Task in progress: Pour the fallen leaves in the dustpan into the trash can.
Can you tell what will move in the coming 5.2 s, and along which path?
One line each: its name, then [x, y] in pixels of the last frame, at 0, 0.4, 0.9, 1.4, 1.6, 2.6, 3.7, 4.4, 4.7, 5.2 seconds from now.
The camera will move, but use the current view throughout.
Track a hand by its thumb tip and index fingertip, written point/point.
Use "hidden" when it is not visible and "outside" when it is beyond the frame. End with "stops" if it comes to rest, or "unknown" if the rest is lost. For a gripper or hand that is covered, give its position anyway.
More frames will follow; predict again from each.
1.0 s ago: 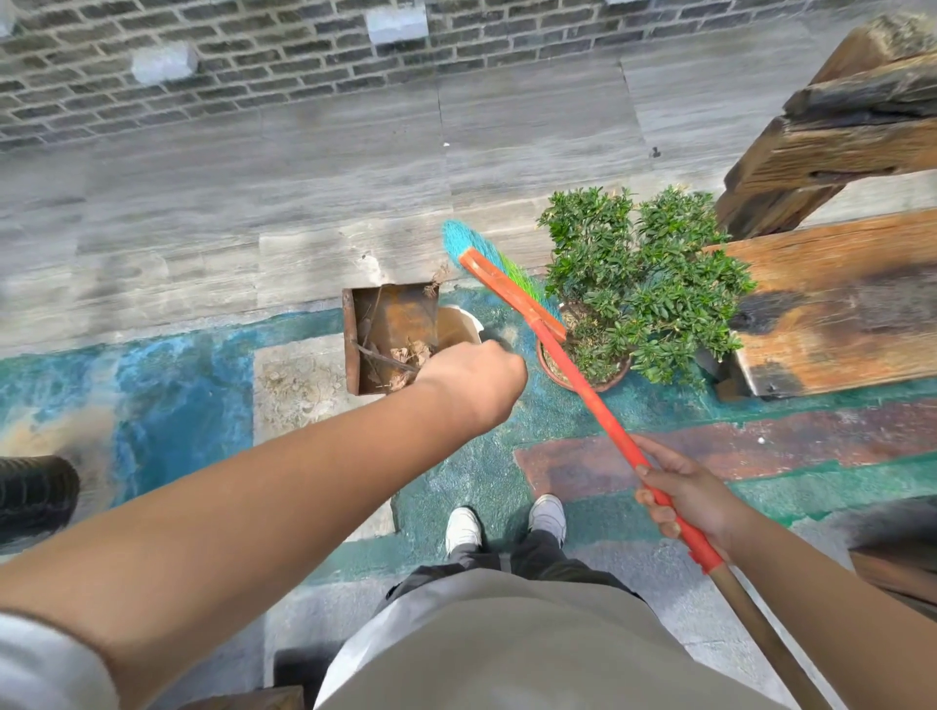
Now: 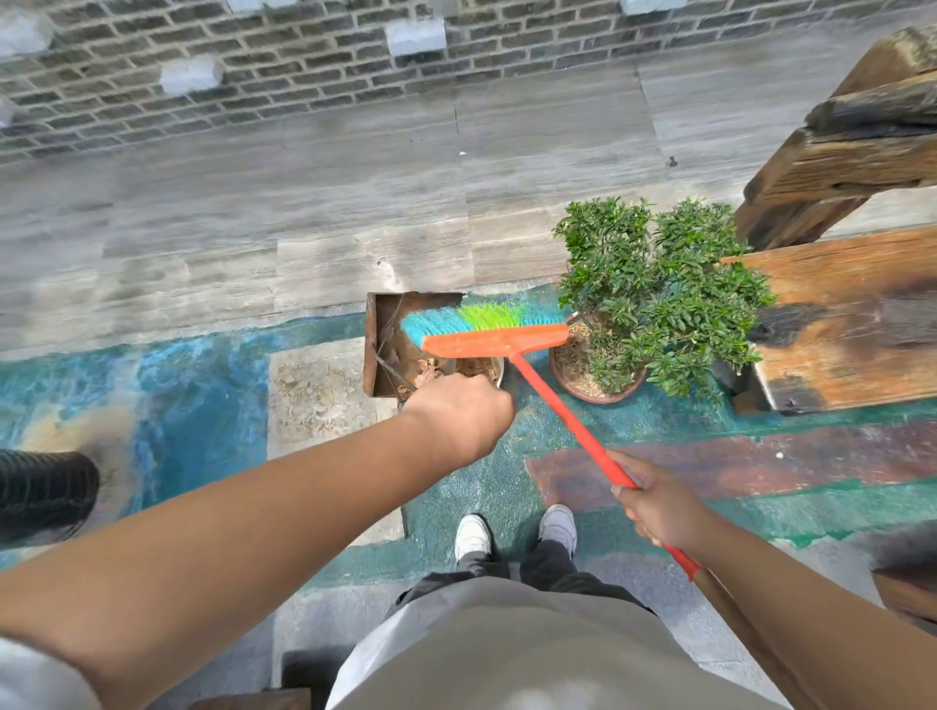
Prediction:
orange broom with blue-green bristles: [564, 413] [560, 396] [478, 371] [528, 370] [512, 365] [535, 365] [543, 341] [543, 421] [537, 455] [600, 658]
rusty metal dustpan: [410, 345] [404, 339] [398, 333] [393, 330] [382, 332] [386, 344] [347, 451] [354, 489] [343, 531] outside
bunch of dry brown leaves: [429, 373] [467, 365] [466, 383] [466, 383] [466, 383] [466, 383] [466, 383] [466, 383] [466, 383] hidden
left hand: [473, 408]/[482, 410] [453, 410]/[463, 415] [454, 417]/[467, 416] [433, 408]/[446, 408] [426, 404]/[437, 405] [375, 351]/[370, 366] [241, 445]/[196, 471] [234, 493]/[176, 532] [224, 503]/[150, 558] [353, 674]/outside
right hand: [616, 485]/[597, 448] [601, 465]/[586, 428] [528, 441]/[507, 410] [590, 439]/[558, 399] [557, 437]/[540, 397] [600, 433]/[567, 385] [626, 393]/[580, 353] [591, 476]/[572, 440] [572, 499]/[561, 481] outside

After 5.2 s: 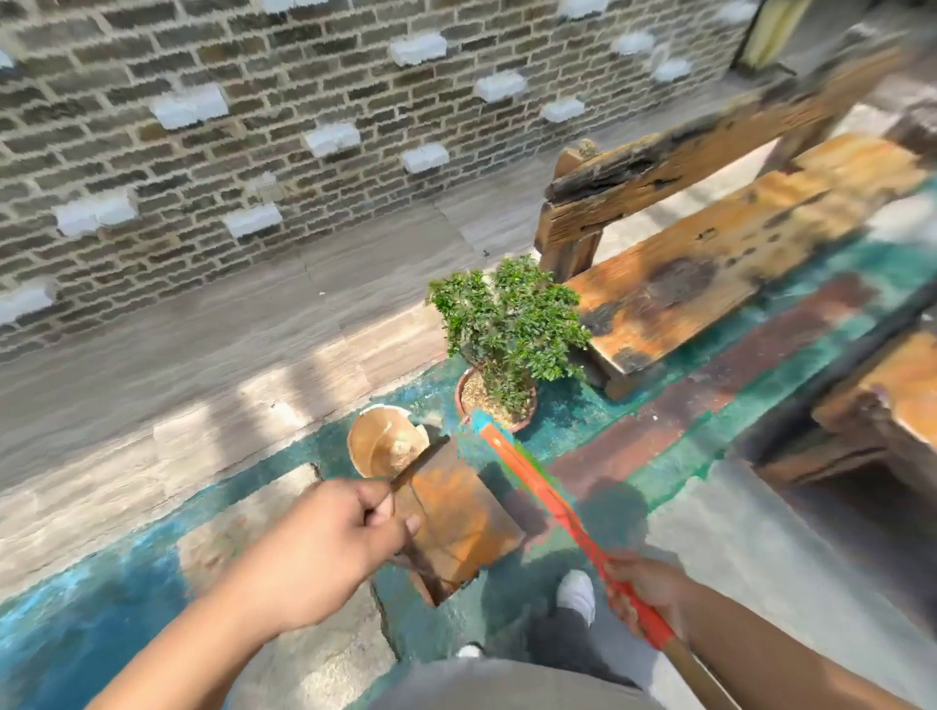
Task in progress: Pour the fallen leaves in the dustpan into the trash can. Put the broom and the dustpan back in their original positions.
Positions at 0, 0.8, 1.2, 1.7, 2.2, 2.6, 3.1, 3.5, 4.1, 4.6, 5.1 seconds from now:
orange broom with blue-green bristles: [586, 542] outside outside outside hidden hidden hidden hidden hidden outside outside
rusty metal dustpan: [454, 520] outside outside hidden hidden hidden hidden hidden hidden hidden outside
left hand: [418, 512]/[374, 539] outside outside unknown
right hand: [608, 579]/[607, 572] outside outside unknown

